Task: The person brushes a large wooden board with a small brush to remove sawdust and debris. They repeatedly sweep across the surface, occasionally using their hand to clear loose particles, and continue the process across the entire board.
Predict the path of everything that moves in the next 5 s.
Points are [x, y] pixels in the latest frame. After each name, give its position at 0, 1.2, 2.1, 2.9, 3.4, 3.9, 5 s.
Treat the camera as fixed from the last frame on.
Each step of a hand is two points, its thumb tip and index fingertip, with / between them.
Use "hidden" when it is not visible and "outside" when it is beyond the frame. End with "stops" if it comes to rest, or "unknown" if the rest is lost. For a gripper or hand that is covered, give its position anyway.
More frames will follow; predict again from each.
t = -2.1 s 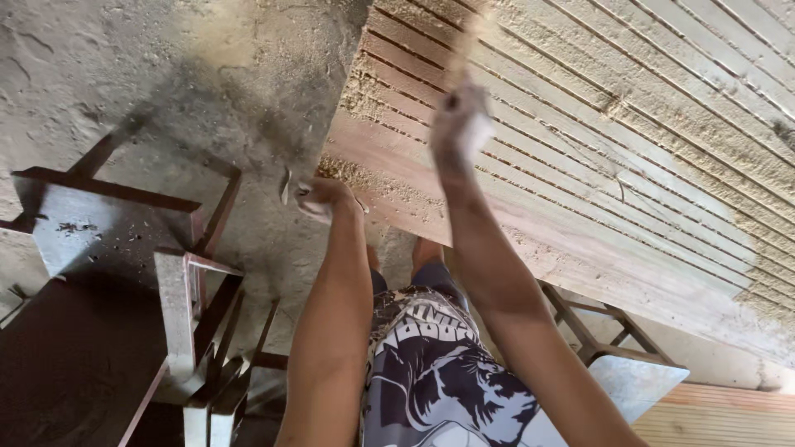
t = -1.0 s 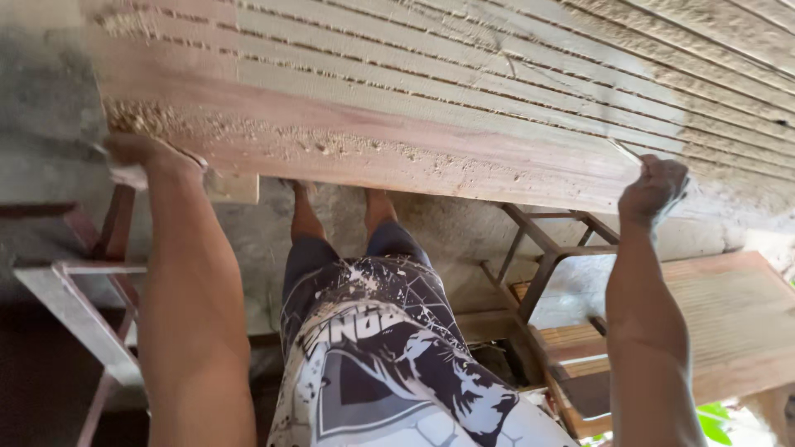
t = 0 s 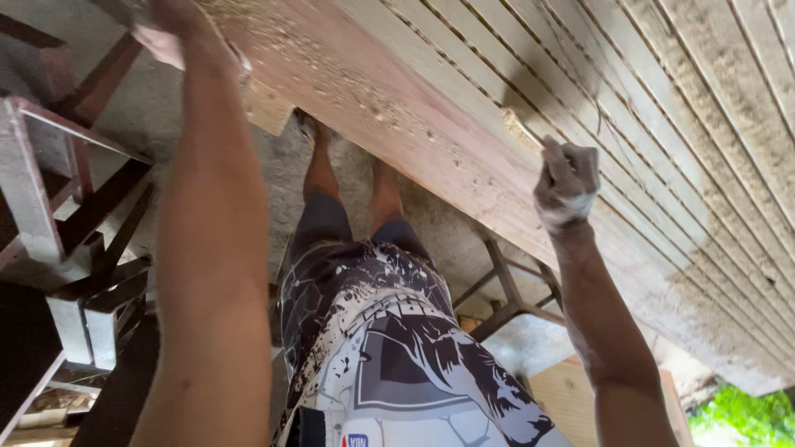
thin pale wooden stick: [527, 133] [358, 20] [656, 217] [476, 48] outside [645, 97] [533, 137]
folded piece of sandpaper: [241, 62] hidden [186, 30] [261, 56] [258, 56] [254, 57] [238, 46]
left hand: outside/[173, 6] outside/[191, 10] outside outside outside outside/[169, 5] outside/[171, 5]
right hand: [552, 148]/[546, 137] [381, 49]/[381, 38] [662, 228]/[672, 228] [497, 63]/[504, 60] outside [612, 89]/[621, 102] [493, 142]/[492, 154]

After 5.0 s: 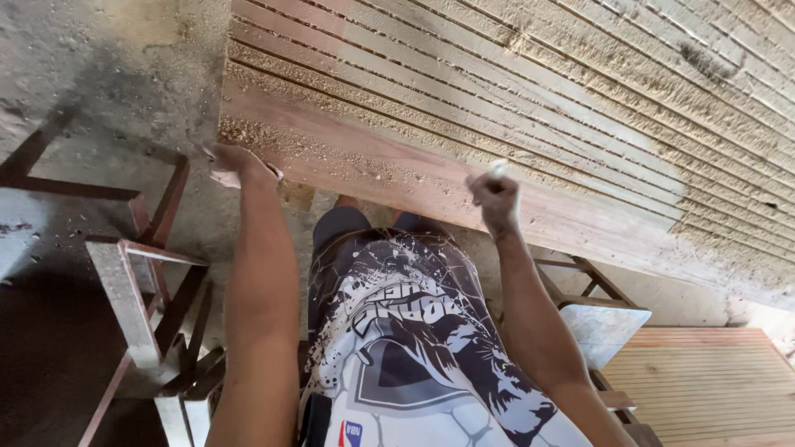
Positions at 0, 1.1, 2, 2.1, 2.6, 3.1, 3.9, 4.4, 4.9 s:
thin pale wooden stick: [497, 171] [534, 248] [668, 224] [668, 227] [699, 240] [747, 250] outside [791, 269] [719, 220]
left hand: [208, 151]/[226, 160] [517, 257]/[505, 247] [643, 228]/[676, 223] [645, 231]/[681, 225] [682, 242]/[710, 238] [727, 248]/[757, 246] [784, 269]/outside [775, 270]/outside [714, 234]/[718, 209]
right hand: [469, 183]/[473, 191] [525, 256]/[510, 246] [684, 296]/[670, 288] [694, 290]/[675, 279] [722, 292]/[684, 290] [729, 290]/[689, 292] [717, 285]/[695, 283] [763, 324]/[747, 325] [789, 297]/[780, 317]

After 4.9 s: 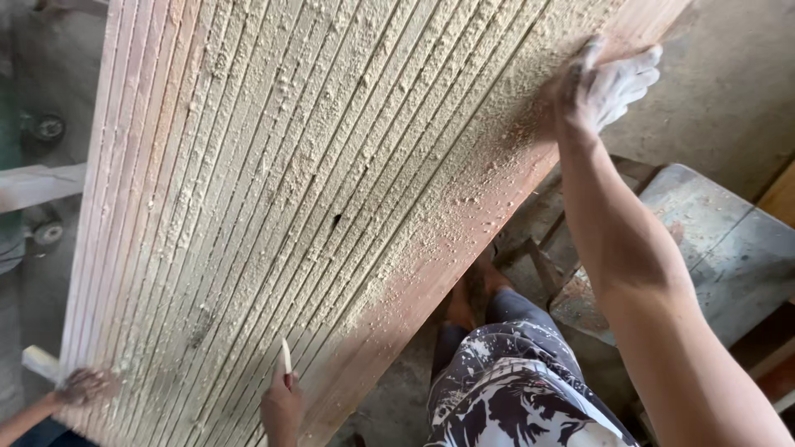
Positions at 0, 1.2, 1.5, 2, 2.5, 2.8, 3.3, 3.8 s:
thin pale wooden stick: [286, 358] [363, 355] [358, 363] [376, 375] [382, 354] [447, 321] [512, 216] [640, 144]
folded piece of sandpaper: hidden [387, 372] [390, 372] [355, 384] [383, 373] [408, 317] [548, 216] [728, 137]
left hand: [296, 367]/[282, 347] [364, 376]/[396, 321] [355, 385]/[385, 338] [333, 379]/[351, 357] [383, 374]/[383, 367] [414, 339]/[406, 327] [528, 226]/[529, 223] [640, 180]/[635, 209]
right hand: [602, 36]/[662, 42] [369, 387]/[372, 364] [378, 387]/[377, 366] [361, 388]/[363, 387] [386, 365]/[391, 361] [434, 335]/[420, 320] [582, 260]/[564, 235] [734, 118]/[738, 78]

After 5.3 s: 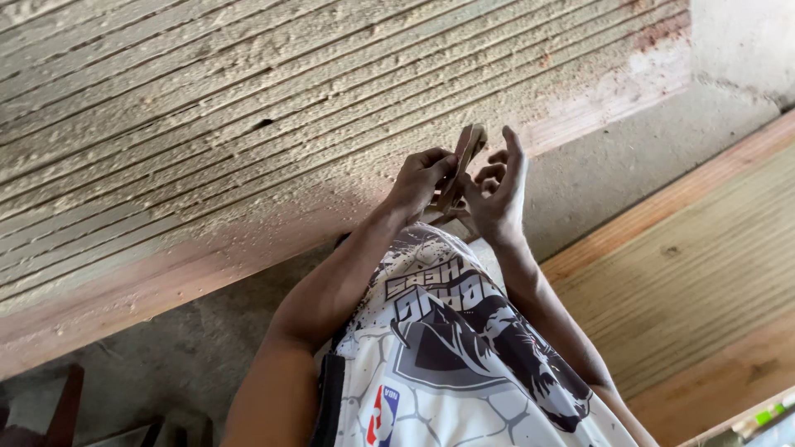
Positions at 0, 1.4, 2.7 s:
folded piece of sandpaper: [467, 155] [446, 147] [665, 73]
left hand: [451, 161]/[464, 168] [430, 170]/[433, 175] [511, 137]/[508, 145]
right hand: [465, 183]/[503, 137] [436, 175]/[423, 162] [662, 72]/[672, 78]

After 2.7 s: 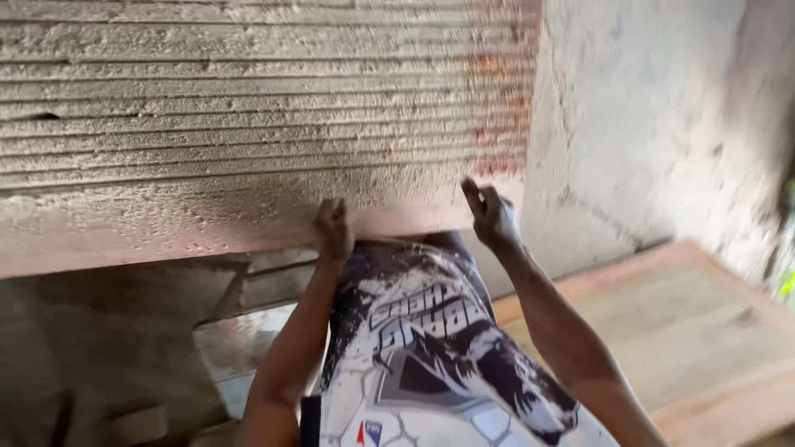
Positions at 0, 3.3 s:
folded piece of sandpaper: [472, 194] [478, 174]
left hand: [341, 204]/[341, 210] [341, 193]/[321, 205]
right hand: [468, 192]/[478, 200] [479, 172]/[485, 172]

